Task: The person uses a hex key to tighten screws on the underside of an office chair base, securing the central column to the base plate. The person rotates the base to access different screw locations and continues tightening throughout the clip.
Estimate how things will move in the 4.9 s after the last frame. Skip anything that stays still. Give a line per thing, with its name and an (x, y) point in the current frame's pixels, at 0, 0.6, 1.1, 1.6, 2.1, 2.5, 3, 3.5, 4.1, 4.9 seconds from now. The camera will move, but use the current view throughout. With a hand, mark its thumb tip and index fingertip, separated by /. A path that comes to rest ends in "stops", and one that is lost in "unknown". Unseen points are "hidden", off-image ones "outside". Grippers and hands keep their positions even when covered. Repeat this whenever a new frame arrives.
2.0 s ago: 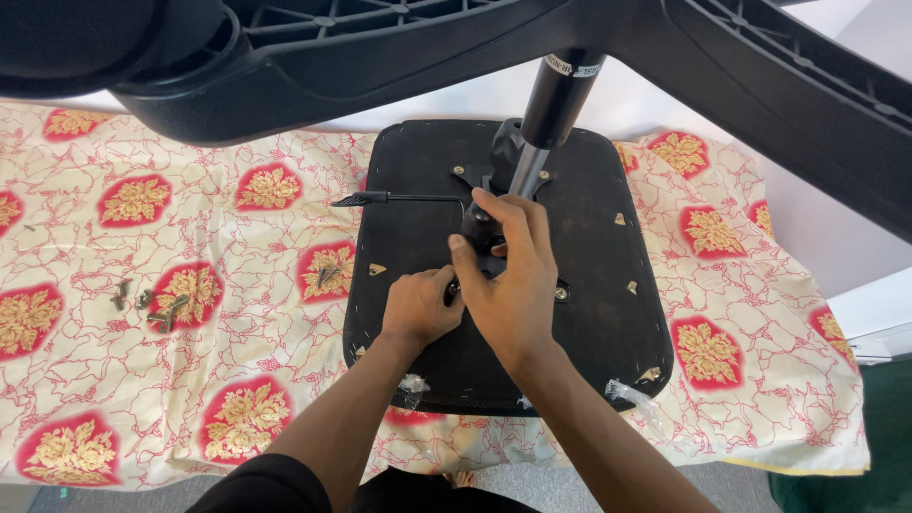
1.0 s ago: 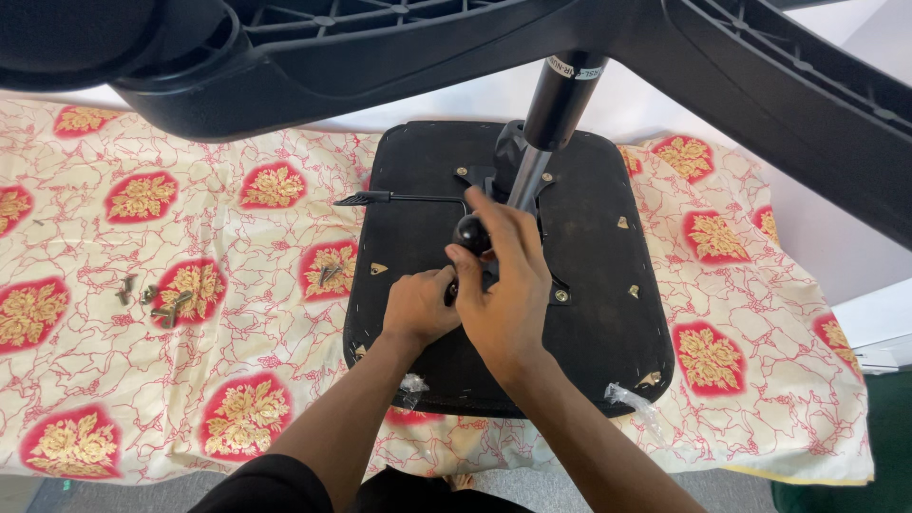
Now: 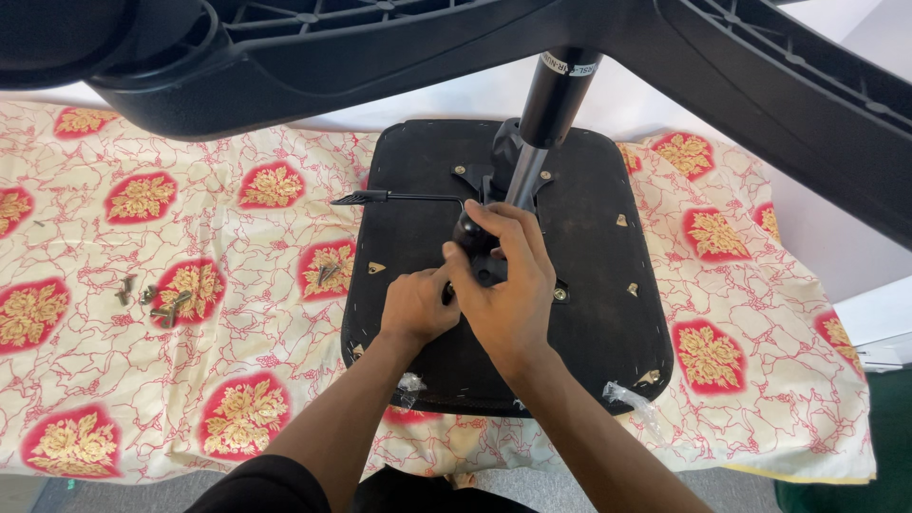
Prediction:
right hand: (450, 248)/(470, 212) (473, 236)/(483, 203) (456, 239)/(473, 211) (443, 242)/(471, 217) (473, 232)/(491, 196) (449, 239)/(482, 207) (453, 242)/(479, 210) (466, 245)/(476, 209) (475, 239)/(479, 201) (475, 236)/(484, 201)

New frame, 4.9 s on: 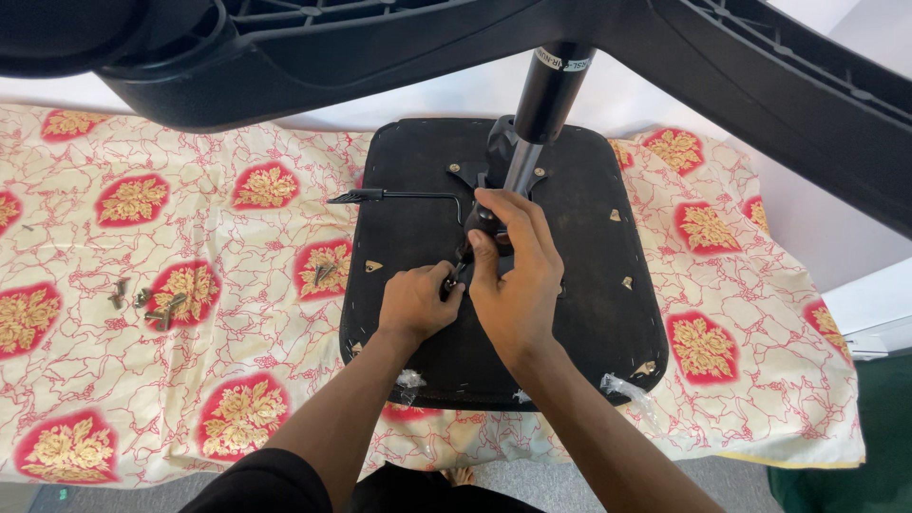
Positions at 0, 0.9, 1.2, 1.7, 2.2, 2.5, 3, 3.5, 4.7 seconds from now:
right hand: (472, 230)/(481, 194) (449, 222)/(464, 200) (459, 220)/(472, 188) (472, 222)/(478, 191) (466, 225)/(477, 197) (451, 231)/(474, 208) (466, 227)/(482, 196) (466, 225)/(475, 187) (477, 222)/(485, 185)

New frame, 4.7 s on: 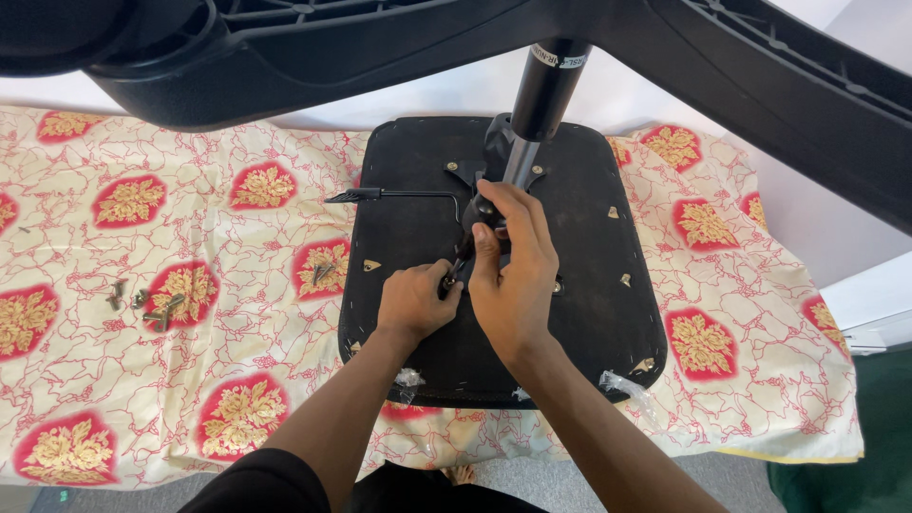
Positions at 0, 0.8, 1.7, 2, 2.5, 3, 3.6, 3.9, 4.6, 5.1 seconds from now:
right hand: (474, 221)/(482, 184) (445, 239)/(472, 203) (458, 226)/(475, 201) (456, 231)/(472, 199) (473, 219)/(487, 183) (470, 220)/(485, 182) (460, 217)/(479, 187) (462, 219)/(478, 183) (449, 220)/(469, 188) (443, 233)/(463, 195)

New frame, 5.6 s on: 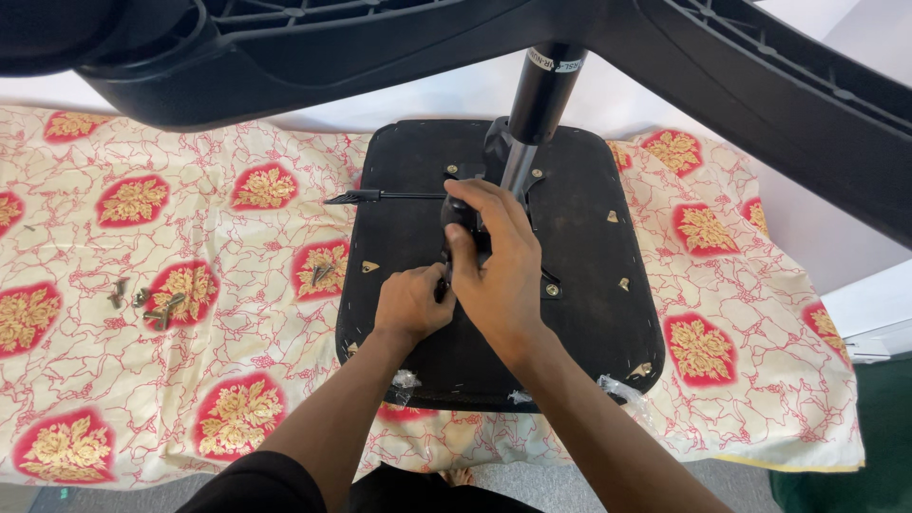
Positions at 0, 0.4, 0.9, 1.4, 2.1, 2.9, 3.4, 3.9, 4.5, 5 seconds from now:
black ball-handled screwdriver: (452, 238) (456, 237) (452, 248) (483, 246) (525, 241) (506, 251) (515, 255) (512, 255) stops
brass screw: hidden hidden hidden (443, 283) (444, 281) (442, 284) (436, 284) (380, 277) (324, 270) hidden
left hand: (454, 286)/(445, 283) (456, 289)/(445, 285) (456, 289)/(445, 277) (456, 282)/(440, 283) (446, 288)/(444, 280) (439, 288)/(443, 287) (433, 285)/(431, 288) (426, 274)/(422, 277) (316, 271)/(315, 277) (323, 263)/(315, 257)
right hand: (448, 228)/(456, 190) (446, 230)/(453, 198) (432, 240)/(443, 214) (501, 229)/(505, 201) (527, 234)/(541, 209) (494, 239)/(516, 213) (503, 241)/(524, 218) (499, 243)/(523, 220) (491, 242)/(512, 214) (493, 244)/(514, 214)

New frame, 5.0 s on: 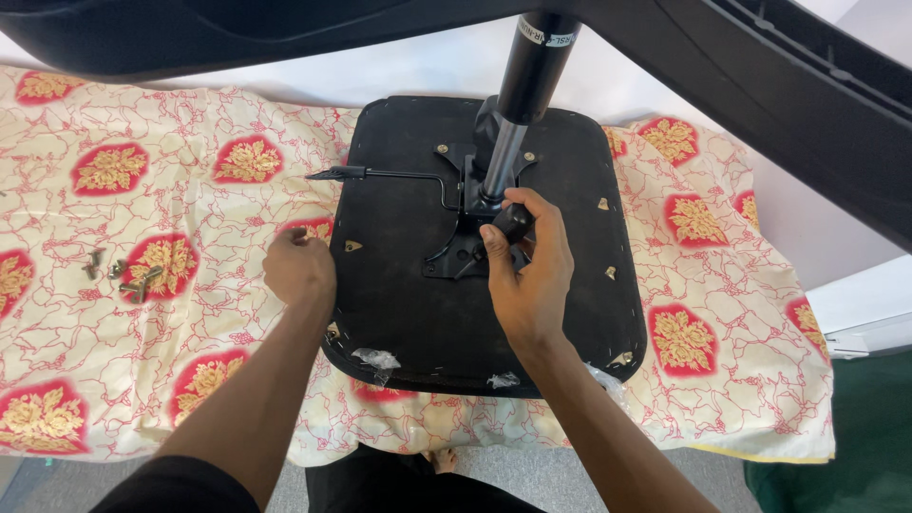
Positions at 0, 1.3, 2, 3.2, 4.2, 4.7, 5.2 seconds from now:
black ball-handled screwdriver: (500, 235) (579, 259) (511, 232) (513, 273) (558, 279) (602, 253) (601, 243)
black five-legged chair base: (570, 4) (570, 4) (570, 4) outside outside stops
left hand: (307, 241)/(298, 234) (530, 286)/(527, 279) (525, 287)/(520, 282) (520, 282)/(523, 283) (528, 301)/(528, 294) (553, 278)/(546, 276) (547, 279)/(541, 279)
right hand: (485, 226)/(508, 196) (573, 245)/(605, 219) (536, 260)/(620, 192) (676, 191)/(750, 141) (541, 283)/(564, 246) (610, 243)/(643, 204) (613, 232)/(642, 193)

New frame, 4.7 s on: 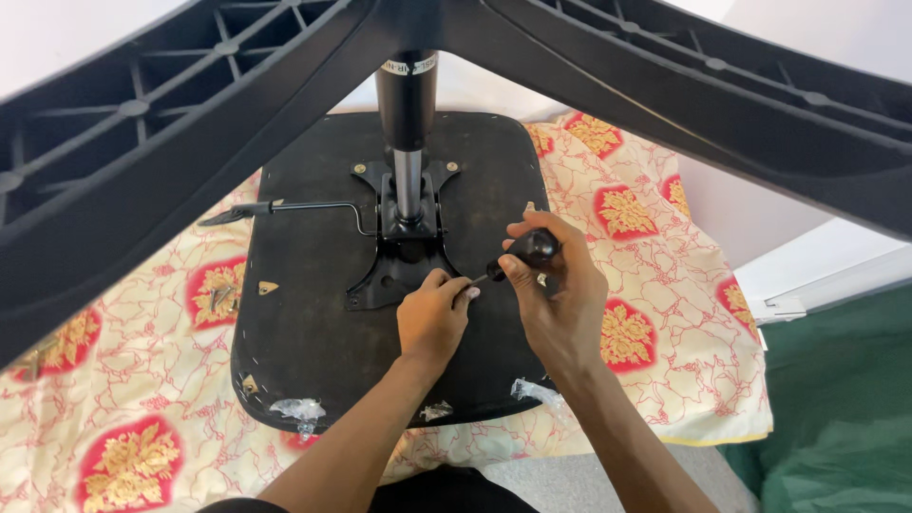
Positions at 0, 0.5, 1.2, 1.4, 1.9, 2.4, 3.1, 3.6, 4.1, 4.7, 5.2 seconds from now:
black ball-handled screwdriver: (510, 262) (508, 253) (495, 262) (491, 263) (494, 255) (486, 252) (488, 250) (492, 250) (486, 249) (474, 249) (482, 248)
right hand: (505, 258)/(531, 215) (506, 247)/(528, 204) (494, 251)/(495, 224) (499, 251)/(489, 236) (479, 225)/(496, 196) (459, 242)/(485, 213) (475, 235)/(495, 198) (487, 239)/(496, 204) (466, 245)/(488, 207) (442, 251)/(471, 216) (464, 239)/(487, 210)

